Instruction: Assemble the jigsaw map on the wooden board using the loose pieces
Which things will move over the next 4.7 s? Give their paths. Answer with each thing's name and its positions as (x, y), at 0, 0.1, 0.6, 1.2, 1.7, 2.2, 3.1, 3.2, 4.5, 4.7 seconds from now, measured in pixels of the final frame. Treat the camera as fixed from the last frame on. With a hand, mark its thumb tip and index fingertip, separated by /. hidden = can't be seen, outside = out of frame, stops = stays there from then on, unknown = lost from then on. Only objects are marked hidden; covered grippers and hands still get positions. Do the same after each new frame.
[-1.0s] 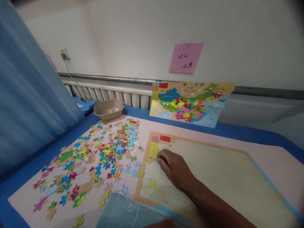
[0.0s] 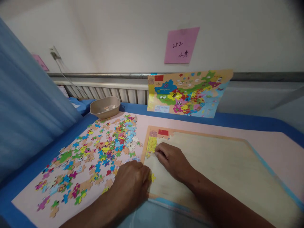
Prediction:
yellow jigsaw piece with printed text: (152, 178) (152, 177) (150, 161) (149, 158) stops
left hand: (143, 177)/(144, 182) (144, 176)/(144, 181) (141, 162)/(141, 167) (142, 157)/(142, 163) (141, 157)/(141, 163) (153, 180)/(154, 185) (158, 189)/(152, 168) stops
right hand: (158, 152)/(157, 156) (158, 152)/(157, 156) (158, 153)/(157, 156) (154, 162)/(155, 163) (152, 160)/(154, 163) (153, 158)/(155, 162) (154, 160)/(153, 161) (154, 160)/(153, 161) stops

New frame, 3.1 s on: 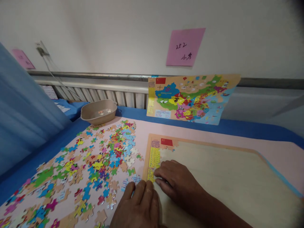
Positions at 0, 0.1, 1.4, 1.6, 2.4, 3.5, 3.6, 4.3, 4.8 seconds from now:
left hand: (166, 223)/(155, 191) (165, 222)/(155, 190) (167, 220)/(155, 189) (165, 219)/(155, 189) (165, 215)/(155, 191) (164, 219)/(154, 191) (165, 220)/(153, 192) (170, 223)/(155, 188) (164, 208)/(157, 192)

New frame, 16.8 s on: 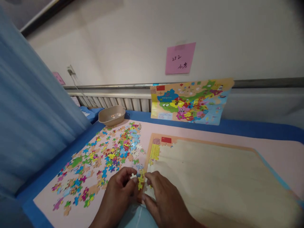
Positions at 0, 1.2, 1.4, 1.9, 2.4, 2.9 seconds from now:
small yellow jigsaw piece: (134, 176) (109, 188) (102, 199) (103, 202) stops
left hand: (138, 177)/(136, 174) (108, 187)/(109, 185) (97, 201)/(103, 202) (89, 213)/(95, 215) (94, 214)/(100, 207) (91, 211)/(96, 212)
right hand: (148, 195)/(143, 179) outside outside outside outside outside

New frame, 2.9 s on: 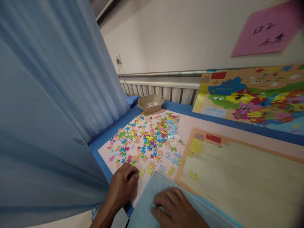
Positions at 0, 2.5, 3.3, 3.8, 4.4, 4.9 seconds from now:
small yellow jigsaw piece: (142, 172) (142, 172) hidden hidden hidden (194, 155)

